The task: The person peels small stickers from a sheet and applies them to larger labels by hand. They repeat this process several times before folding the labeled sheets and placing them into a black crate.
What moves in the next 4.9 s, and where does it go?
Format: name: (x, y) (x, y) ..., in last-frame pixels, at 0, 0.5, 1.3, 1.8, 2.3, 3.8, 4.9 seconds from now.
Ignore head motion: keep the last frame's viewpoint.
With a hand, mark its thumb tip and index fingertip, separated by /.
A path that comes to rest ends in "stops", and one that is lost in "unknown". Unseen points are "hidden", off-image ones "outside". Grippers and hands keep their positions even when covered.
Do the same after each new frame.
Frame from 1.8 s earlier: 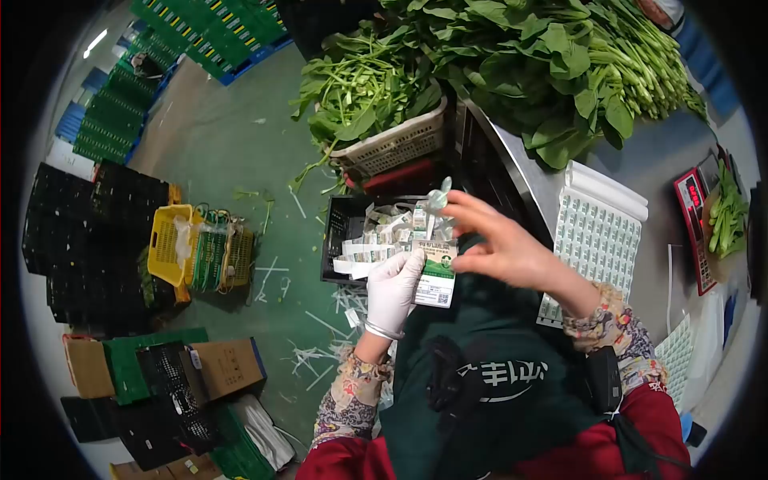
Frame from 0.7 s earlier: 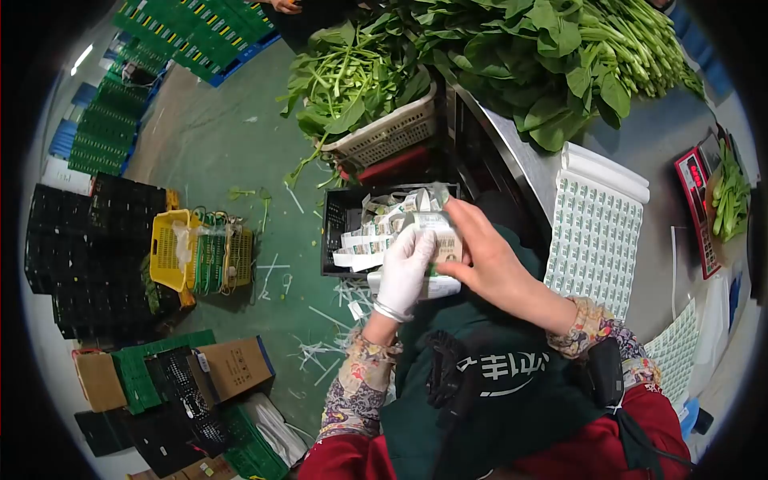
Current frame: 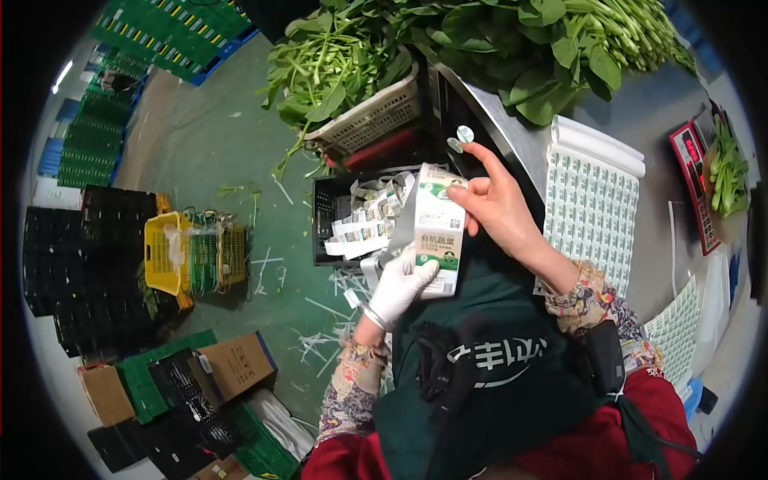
folded strip of green and white product labels: (439, 238) (425, 252) (423, 233) (479, 232) (479, 232) (479, 232) (436, 238)
sheet of small round stickers: (589, 222) (589, 222) (589, 222) (569, 239) (555, 218) (607, 216) (594, 211)
few small round stickers: hidden hidden hidden hidden hidden (650, 160) (440, 149)
left hand: (433, 260)/(437, 248) (409, 238)/(423, 236) (401, 226)/(412, 229) (506, 201)/(488, 151) (482, 181)/(481, 164) (536, 134)/(524, 122) (418, 230)/(424, 222)
right hand: (453, 194)/(462, 154) (441, 230)/(445, 199) (516, 201)/(518, 197) (569, 173)/(571, 168) (613, 184)/(605, 152) (651, 173)/(647, 160) (443, 227)/(445, 153)

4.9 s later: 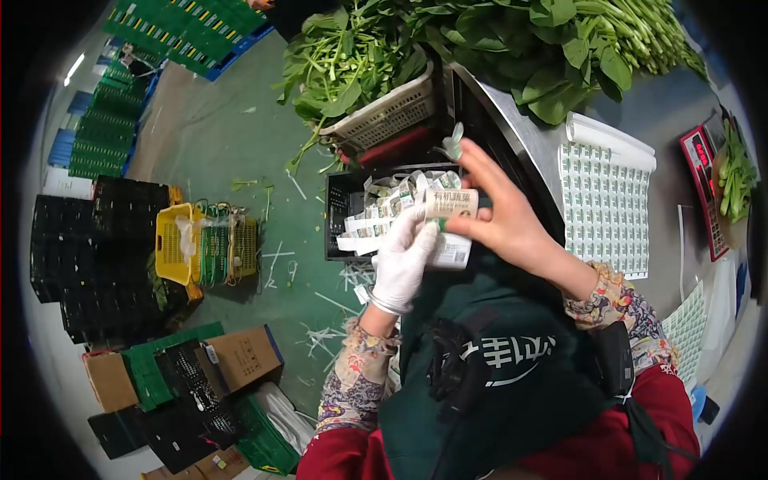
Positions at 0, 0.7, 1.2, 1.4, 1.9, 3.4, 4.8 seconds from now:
folded strip of green and white product labels: (448, 230) (446, 225) (450, 219) (436, 241) (429, 230) hidden (491, 184)
sheet of small round stickers: (605, 210) (605, 210) (605, 210) (605, 210) (605, 210) (611, 218) (598, 236)
few small round stickers: (454, 143) (484, 126) (470, 136) hidden hidden hidden hidden
left hand: (430, 222)/(437, 215) (435, 238)/(444, 237) (432, 237)/(439, 238) (415, 226)/(429, 229) (413, 225)/(427, 231) (459, 189)/(444, 185) (546, 150)/(548, 145)
right hand: (455, 220)/(458, 148) (476, 176)/(495, 119) (470, 176)/(471, 148) (449, 229)/(451, 231) (442, 221)/(448, 233) (577, 160)/(581, 147) (627, 136)/(622, 117)

